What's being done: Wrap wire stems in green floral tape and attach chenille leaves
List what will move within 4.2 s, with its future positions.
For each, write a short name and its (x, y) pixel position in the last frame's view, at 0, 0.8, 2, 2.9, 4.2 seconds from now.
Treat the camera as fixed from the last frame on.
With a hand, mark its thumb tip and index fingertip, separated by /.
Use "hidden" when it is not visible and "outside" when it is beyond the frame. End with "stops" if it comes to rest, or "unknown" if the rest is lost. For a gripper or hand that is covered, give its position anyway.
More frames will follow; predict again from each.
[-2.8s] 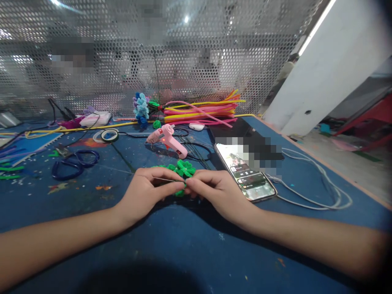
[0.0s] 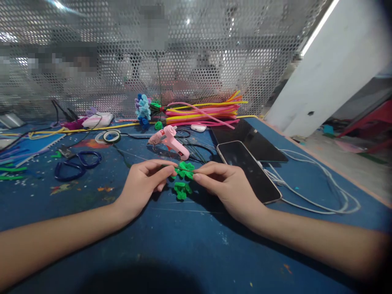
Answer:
left hand: (175, 167)/(177, 166) (172, 163)/(174, 167) (177, 171)/(178, 180) (179, 176)/(182, 176) (164, 168)/(166, 169)
right hand: (192, 176)/(194, 179) (194, 175)/(195, 176) (191, 174)/(193, 195) (192, 179)/(192, 182) (194, 172)/(197, 179)

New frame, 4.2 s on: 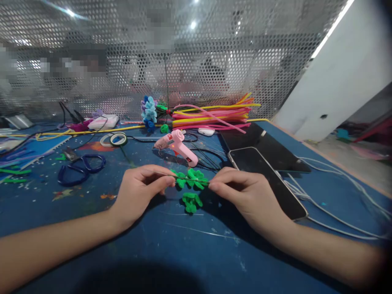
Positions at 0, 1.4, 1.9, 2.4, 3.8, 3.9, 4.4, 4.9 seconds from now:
wire stem with green tape wrapping: (187, 180) (183, 177) (184, 176) (184, 173) (184, 169) (185, 171) (186, 169) (189, 163)
left hand: (174, 177)/(175, 178) (166, 174)/(168, 174) (164, 175)/(166, 175) (161, 170)/(163, 171) (160, 167)/(160, 168) (160, 166)/(160, 168) (159, 163)/(160, 168) (163, 164)/(164, 164)
right hand: (207, 184)/(211, 191) (209, 178)/(214, 195) (210, 180)/(213, 184) (217, 175)/(215, 194) (212, 178)/(221, 187) (213, 180)/(221, 188) (213, 178)/(222, 198) (224, 168)/(223, 165)

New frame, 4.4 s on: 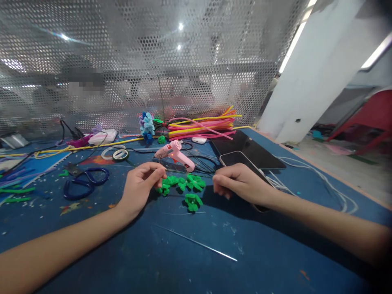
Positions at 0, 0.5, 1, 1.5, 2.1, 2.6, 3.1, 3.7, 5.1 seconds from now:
wire stem with green tape wrapping: (187, 172) (189, 167) (186, 168) (188, 170) (189, 171) (186, 172) (186, 175) (188, 181) (188, 180)
left hand: (165, 169)/(165, 173) (167, 170)/(167, 170) (168, 174)/(166, 168) (164, 168)/(163, 171) (165, 169)/(164, 172) (168, 181)/(173, 173) (170, 175)/(169, 180) (169, 173)/(168, 179) (168, 172)/(166, 178)
right hand: (210, 178)/(218, 194) (218, 169)/(217, 167) (215, 165)/(221, 184) (214, 170)/(212, 178) (218, 162)/(230, 186) (216, 163)/(232, 189) (212, 175)/(216, 185) (214, 187)/(213, 189) (208, 202)/(208, 196)

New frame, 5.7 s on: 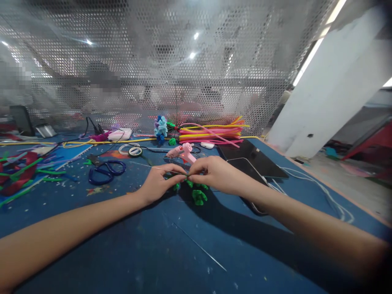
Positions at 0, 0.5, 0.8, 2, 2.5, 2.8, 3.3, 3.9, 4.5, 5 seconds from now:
wire stem with green tape wrapping: (189, 176) (184, 171) (184, 169) (184, 172) (186, 172) (185, 169) (186, 172) (189, 176) (192, 189) (192, 200)
left hand: (185, 176)/(187, 177) (181, 170)/(182, 171) (180, 169)/(181, 170) (179, 168)/(179, 173) (180, 171)/(180, 173) (178, 165)/(177, 169) (178, 166)/(178, 169) (179, 167)/(178, 172) (181, 168)/(178, 176) (188, 178)/(181, 186)
right hand: (191, 179)/(190, 184) (185, 173)/(191, 177) (187, 173)/(187, 179) (187, 175)/(189, 180) (187, 178)/(199, 178) (186, 172)/(192, 181) (187, 181)/(199, 179) (192, 184)/(198, 186) (188, 184)/(185, 184) (185, 207)/(184, 192)

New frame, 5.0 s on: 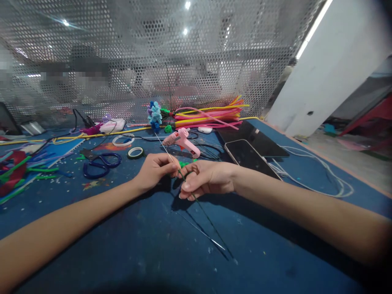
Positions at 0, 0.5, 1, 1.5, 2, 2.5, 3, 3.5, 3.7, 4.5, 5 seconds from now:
wire stem with green tape wrapping: (189, 186) (191, 186) (185, 185) (187, 163) (185, 158) (184, 153) (183, 154) (182, 151) (183, 151) (183, 150) (197, 136)
left hand: (182, 164)/(177, 174) (178, 162)/(176, 170) (182, 165)/(176, 172) (180, 163)/(181, 162) (178, 158)/(178, 159) (174, 154)/(174, 157) (179, 158)/(177, 155) (173, 151)/(173, 154) stops
right hand: (181, 194)/(180, 180) (182, 181)/(175, 175) (173, 182)/(180, 184) (182, 171)/(193, 169) (186, 163)/(194, 163) (187, 152)/(191, 162) (187, 157)/(197, 156) (187, 154)/(195, 159) (187, 155)/(193, 156) (186, 154)/(191, 157) (196, 136)/(195, 144)

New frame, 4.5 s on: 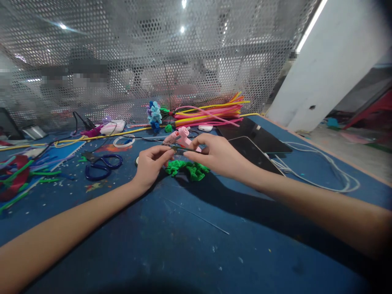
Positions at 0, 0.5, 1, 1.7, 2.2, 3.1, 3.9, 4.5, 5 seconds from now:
wire stem with green tape wrapping: (184, 149) (197, 135) (218, 109) (188, 150) (219, 211) (226, 219) (237, 227) (240, 224) (234, 226)
left hand: (174, 151)/(174, 155) (174, 151)/(174, 156) (137, 141)/(138, 137) (188, 155)/(190, 149) (205, 187)/(199, 191) (207, 187)/(199, 195) (210, 187)/(199, 195) (208, 186)/(196, 192) (208, 189)/(198, 194)
right hand: (187, 153)/(192, 156) (196, 134)/(196, 142) (218, 108)/(214, 114) (192, 154)/(191, 164) (207, 209)/(204, 218) (207, 202)/(207, 209) (208, 197)/(207, 211) (212, 199)/(215, 215) (218, 209)/(216, 217)

